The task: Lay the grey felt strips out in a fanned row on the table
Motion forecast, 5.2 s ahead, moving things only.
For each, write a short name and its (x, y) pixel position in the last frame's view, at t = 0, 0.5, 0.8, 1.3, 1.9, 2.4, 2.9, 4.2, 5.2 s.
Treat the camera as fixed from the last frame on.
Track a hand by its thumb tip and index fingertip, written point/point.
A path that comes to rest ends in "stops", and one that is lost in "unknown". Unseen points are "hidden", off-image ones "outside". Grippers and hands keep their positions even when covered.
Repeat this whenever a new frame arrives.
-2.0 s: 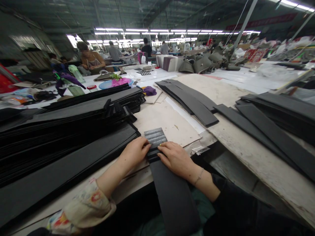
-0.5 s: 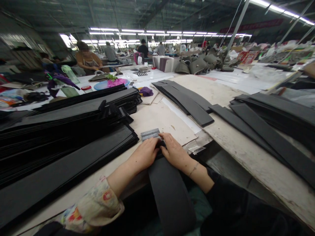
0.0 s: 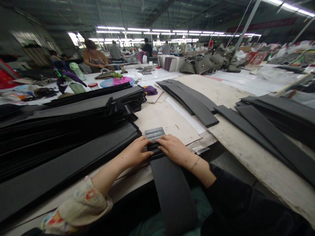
left hand: (153, 153)/(154, 145) (151, 153)/(153, 148) (145, 142)/(148, 142) (151, 135)/(150, 137) (160, 138)/(164, 136) (161, 141)/(166, 142) (154, 145)/(156, 139) (148, 142)/(149, 143) (159, 140)/(163, 138)
right hand: (159, 147)/(156, 143) (157, 147)/(159, 149) (158, 147)/(160, 149) (158, 147)/(160, 149) (160, 149)/(159, 148) (162, 148)/(160, 148) (160, 144)/(162, 144) (161, 150)/(159, 150) (162, 150)/(162, 150)

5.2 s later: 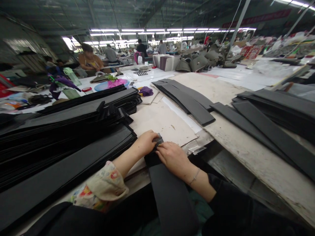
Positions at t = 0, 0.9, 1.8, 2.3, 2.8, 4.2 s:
left hand: (155, 142)/(159, 140) (153, 147)/(160, 144) (140, 156)/(147, 150) (152, 142)/(153, 138) (161, 140)/(166, 135) (153, 143)/(157, 139)
right hand: (157, 152)/(157, 152) (161, 147)/(159, 138) (151, 150)/(154, 150) (153, 150)/(155, 151) (161, 148)/(160, 146) (164, 142)/(165, 138)

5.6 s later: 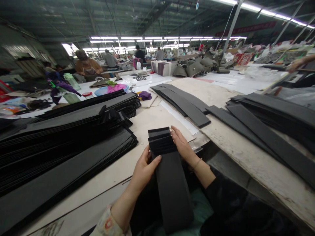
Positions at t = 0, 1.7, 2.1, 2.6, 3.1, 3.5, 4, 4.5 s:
stack of grey felt strips: (170, 176) hidden (200, 104) stops
left hand: (161, 156)/(154, 141) (139, 148)/(142, 143) (145, 116)/(160, 119) (144, 130)/(142, 115) (134, 128)/(132, 114) (138, 130)/(135, 115) (137, 130)/(137, 115) (138, 130)/(141, 116)

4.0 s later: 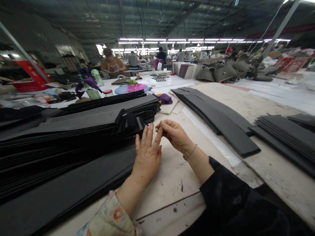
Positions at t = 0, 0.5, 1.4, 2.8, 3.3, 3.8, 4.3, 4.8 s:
left hand: (158, 146)/(161, 128) (158, 147)/(166, 130) (152, 137)/(155, 124) (140, 132)/(155, 128) (141, 133)/(157, 128) (140, 132)/(155, 127) (145, 133)/(160, 129) (142, 131)/(157, 127)
right hand: (161, 123)/(158, 127) (165, 119)/(160, 121) (172, 114)/(171, 122) (157, 132)/(149, 127) (157, 128)/(150, 128) (156, 134)/(149, 127) (157, 133)/(159, 134) (165, 120)/(158, 122)

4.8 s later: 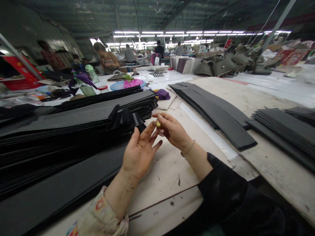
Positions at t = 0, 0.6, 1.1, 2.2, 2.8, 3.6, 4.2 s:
left hand: (137, 126)/(153, 122) (139, 128)/(156, 122) (135, 126)/(152, 121) (134, 127)/(150, 121) (127, 126)/(144, 118) (131, 127)/(151, 118) (134, 127)/(151, 120)
right hand: (161, 115)/(154, 117) (156, 118)/(160, 131) (153, 125)/(153, 130) (166, 114)/(167, 122) (162, 118)/(169, 130) (155, 121)/(155, 125) (163, 113)/(155, 125)

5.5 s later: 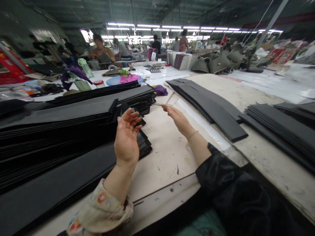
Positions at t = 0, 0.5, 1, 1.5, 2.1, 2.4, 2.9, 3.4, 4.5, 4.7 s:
left hand: (119, 117)/(133, 109) (114, 118)/(127, 110) (117, 119)/(130, 111) (119, 119)/(131, 112) (121, 120)/(132, 113) (120, 120)/(132, 113) (121, 120)/(133, 113) (121, 120)/(133, 113) (124, 121)/(136, 113) (125, 121)/(137, 113)
right hand: (167, 110)/(161, 107) (157, 160)/(148, 149) (166, 138)/(161, 128) (167, 166)/(160, 165) outside/(151, 231) (156, 160)/(153, 153) (159, 164)/(160, 167) (167, 129)/(167, 120) (175, 212)/(161, 192) (170, 161)/(160, 149)

